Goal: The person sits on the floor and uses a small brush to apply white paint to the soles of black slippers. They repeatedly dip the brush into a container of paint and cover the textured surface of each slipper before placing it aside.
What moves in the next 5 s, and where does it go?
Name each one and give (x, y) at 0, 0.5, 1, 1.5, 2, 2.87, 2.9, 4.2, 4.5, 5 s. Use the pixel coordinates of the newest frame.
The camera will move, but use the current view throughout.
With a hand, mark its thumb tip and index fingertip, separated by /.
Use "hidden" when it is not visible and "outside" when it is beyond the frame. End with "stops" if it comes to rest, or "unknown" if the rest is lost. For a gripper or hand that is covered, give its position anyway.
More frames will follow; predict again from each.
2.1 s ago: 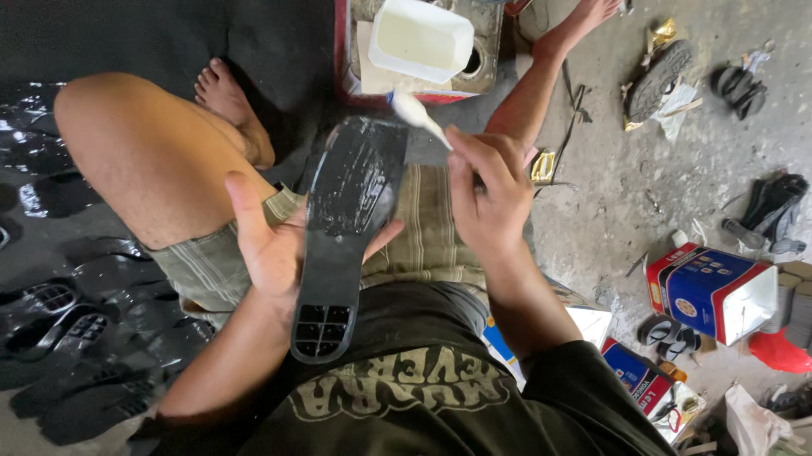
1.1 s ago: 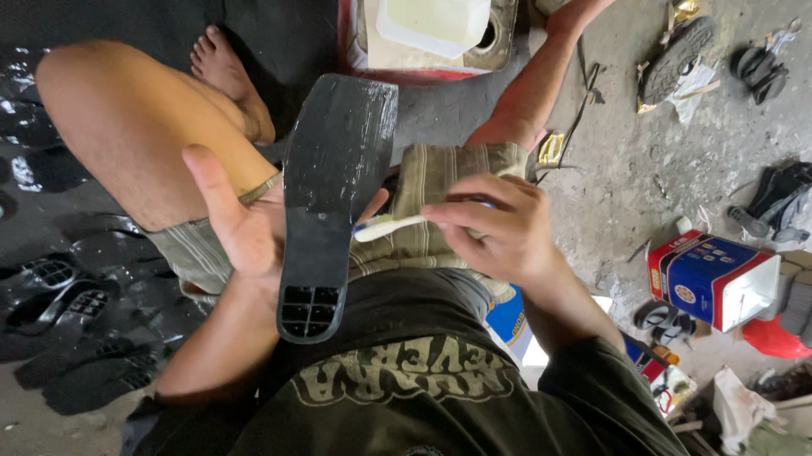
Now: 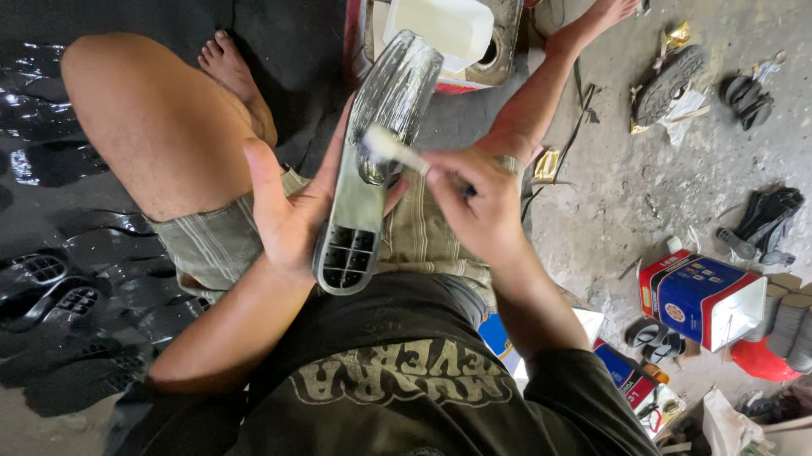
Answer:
white toothbrush with blue bristles: (414, 161) (425, 146) (408, 221) (439, 254) (464, 188) (456, 190) (449, 193) (477, 109) (475, 114) (463, 110)
black slipper sole with grid heel: (373, 165) (389, 174) (386, 155) (353, 140) (358, 91) (194, 165) (188, 178) (80, 58) (171, 79) (41, 20)
left hand: (235, 147)/(358, 103) (244, 165)/(380, 111) (229, 174)/(361, 99) (207, 155)/(332, 101) (360, 217)/(365, 133) (355, 244)/(341, 172) (360, 242)/(345, 177) (3, 127)/outside (118, 82)/(105, 47) (132, 41)/(121, 24)
right hand: (434, 175)/(431, 156) (450, 161)/(449, 147) (428, 221)/(418, 214) (421, 268)/(423, 226) (446, 211)/(456, 181) (466, 188)/(478, 180) (468, 187)/(480, 179) (491, 135)/(493, 123) (490, 141)/(493, 127) (476, 134)/(479, 120)

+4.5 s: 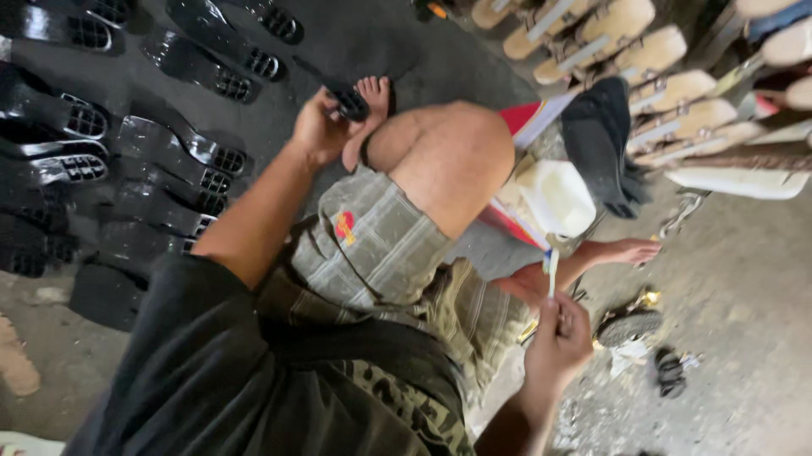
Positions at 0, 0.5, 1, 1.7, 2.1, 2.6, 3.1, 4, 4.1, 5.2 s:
white toothbrush with blue bristles: (552, 279) (541, 269) (642, 238) (624, 219) (529, 279) (566, 214) (575, 277) (555, 270) (530, 289) (515, 293)
black slipper sole with grid heel: (335, 91) outside stops
black slipper sole with grid heel: hidden hidden (591, 179) (594, 172) (463, 198) (424, 301) (428, 265) (458, 306) (457, 294) (443, 267)
left hand: (343, 89)/(352, 66) (367, 73)/(366, 58) (418, 226)/(432, 206) (453, 284)/(470, 266) (499, 263)/(514, 205) (419, 322)/(453, 294) (425, 290)/(464, 228) (445, 336)/(489, 252) (448, 325)/(488, 244) (427, 290)/(472, 248)
right hand: (552, 303)/(557, 295) (542, 291)/(548, 283) (627, 235)/(644, 241) (613, 221)/(630, 217) (494, 280)/(507, 262) (572, 234)/(572, 220) (588, 290)/(586, 284) (553, 296)/(563, 287) (533, 303)/(543, 303) (528, 307)/(536, 301)

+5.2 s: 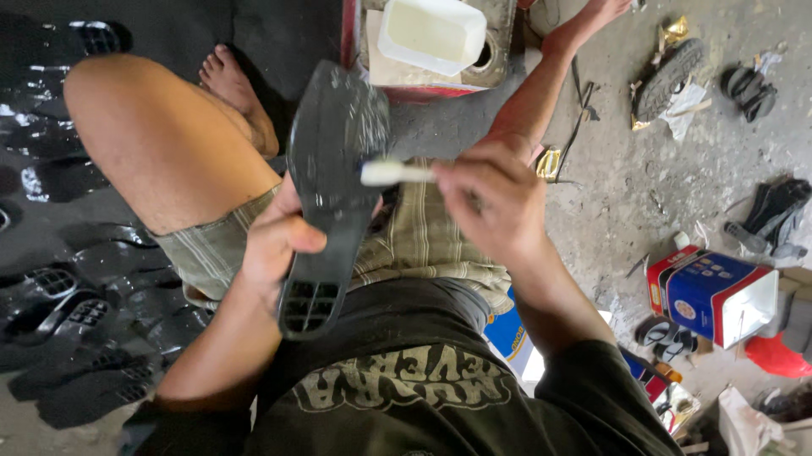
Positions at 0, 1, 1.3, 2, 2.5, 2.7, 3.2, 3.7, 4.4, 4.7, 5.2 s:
white toothbrush with blue bristles: (416, 174) (475, 75) (471, 91) (412, 186) (399, 205) (390, 245) (398, 252) (487, 202) (435, 212) (445, 191) (408, 237)
black slipper sole with grid heel: (330, 203) (353, 181) (342, 168) (370, 191) (334, 169) (325, 168) (323, 156) (365, 120) (206, 132) (197, 218) (281, 305)
left hand: (315, 244)/(342, 162) (252, 144)/(362, 130) (215, 141)/(342, 96) (240, 182)/(368, 141) (223, 200)/(334, 121) (216, 197)/(325, 113) (184, 187)/(303, 118) (377, 245)/(393, 173) (326, 240)/(304, 165) (354, 247)/(342, 166) (331, 245)/(298, 227)
right hand: (444, 176)/(441, 166) (504, 86)/(499, 70) (498, 112)/(493, 96) (439, 189)/(433, 179) (427, 207)/(424, 198) (417, 234)/(415, 228) (430, 243)/(428, 232) (432, 229)/(437, 198) (458, 206)/(462, 198) (460, 186)/(472, 182) (433, 228)/(438, 224)

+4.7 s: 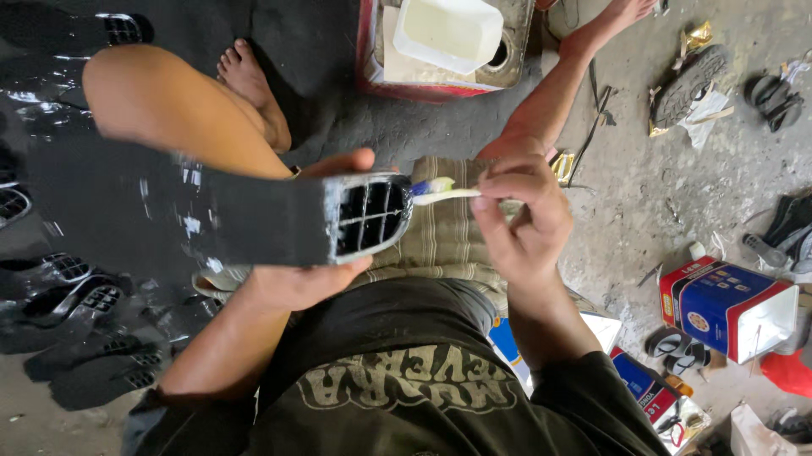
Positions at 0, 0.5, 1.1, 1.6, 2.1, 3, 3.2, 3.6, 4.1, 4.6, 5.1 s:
white toothbrush with blue bristles: (459, 194) (420, 238) (412, 140) (448, 111) (457, 87) outside outside outside (548, 123) (468, 58) (479, 37)
black slipper sole with grid heel: (216, 213) (295, 302) (193, 252) outside (52, 43) outside stops
black slipper sole with grid heel: hidden hidden hidden hidden hidden outside outside outside (418, 141) (346, 203) (318, 215)
left hand: (367, 246)/(358, 164) (344, 243)/(312, 224) (333, 238)/(296, 164) outside outside (97, 166)/(93, 159) outside (180, 131)/(146, 115) (380, 175)/(381, 150) (337, 181)/(387, 193) (270, 175)/(327, 152)
right hand: (475, 188)/(487, 185) (445, 230)/(451, 227) (438, 166)/(442, 160) (463, 137)/(464, 126) (469, 120)/(473, 106) outside outside outside (478, 148)/(499, 92) (464, 70)/(473, 53) (509, 46)/(504, 33)

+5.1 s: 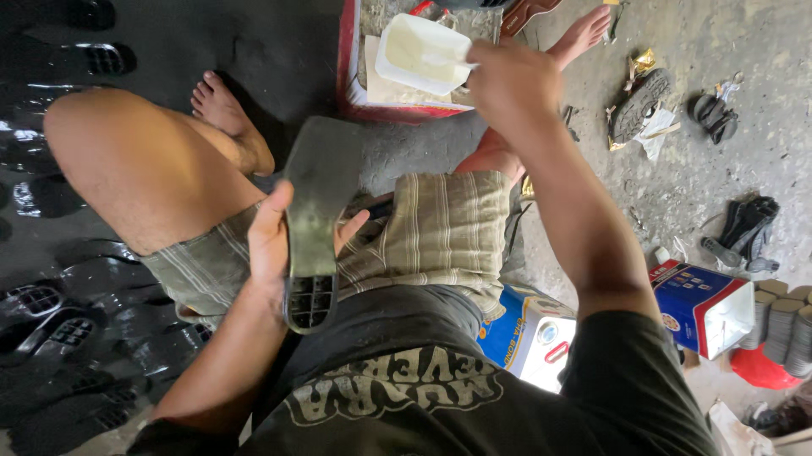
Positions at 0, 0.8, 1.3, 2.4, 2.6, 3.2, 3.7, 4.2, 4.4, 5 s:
white toothbrush with blue bristles: (454, 62) (365, 210) (374, 210) (432, 145) (391, 218) (378, 217) (381, 198) (424, 173) (397, 240) (451, 190)
black slipper sole with grid heel: (315, 222) (355, 223) (339, 222) (330, 238) (325, 219) (353, 170) (368, 167) (374, 179) (344, 169) (343, 122)
left hand: (277, 181)/(325, 162) (257, 170)/(353, 136) (230, 176)/(353, 159) (216, 191)/(346, 169) (205, 181)/(330, 170) (218, 186)/(329, 141) (215, 191)/(343, 138) (213, 186)/(354, 146) (189, 188)/(314, 133) (347, 218)/(354, 149)
right hand: (480, 69)/(475, 59) (397, 205)/(391, 196) (407, 208)/(404, 202) (459, 157)/(460, 147) (423, 207)/(421, 204) (408, 212)/(402, 207) (412, 200)/(412, 191) (444, 184)/(442, 171) (427, 231)/(427, 223) (416, 220)/(419, 193)

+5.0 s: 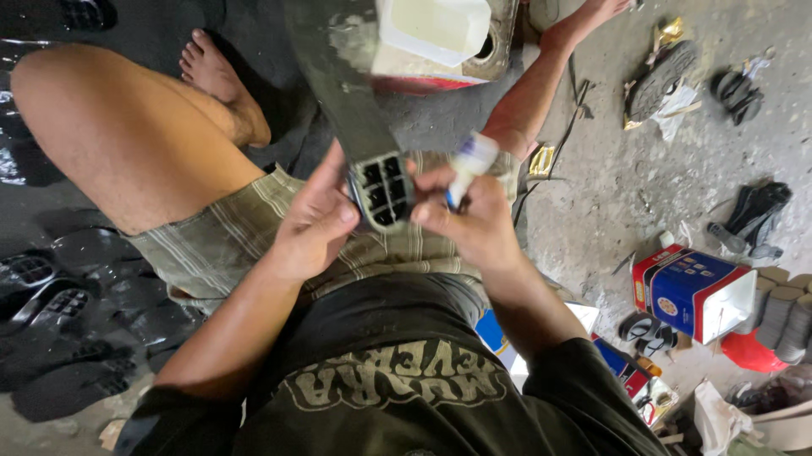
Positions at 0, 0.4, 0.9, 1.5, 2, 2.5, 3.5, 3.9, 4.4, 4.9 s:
white toothbrush with blue bristles: (464, 175) (444, 11) (453, 140) (422, 207) (415, 203) (402, 174) (490, 57) (485, 54) outside outside
black slipper sole with grid heel: (349, 95) (323, 104) (300, 99) (222, 117) (243, 289) (292, 287) (59, 141) (190, 129) hidden hidden
left hand: (353, 206)/(361, 128) (306, 171)/(328, 147) (321, 192)/(320, 142) (330, 223)/(302, 146) (364, 209)/(318, 190) (347, 200)/(337, 175) (111, 143)/(88, 112) (174, 128)/(156, 114) (114, 147)/(66, 120) (190, 163)/(156, 139)
right hand: (425, 206)/(430, 176) (466, 21)/(462, 9) (471, 155)/(468, 137) (441, 203)/(441, 192) (440, 197)/(443, 187) (417, 190)/(418, 177) (497, 94)/(496, 78) (492, 89)/(495, 75) outside outside

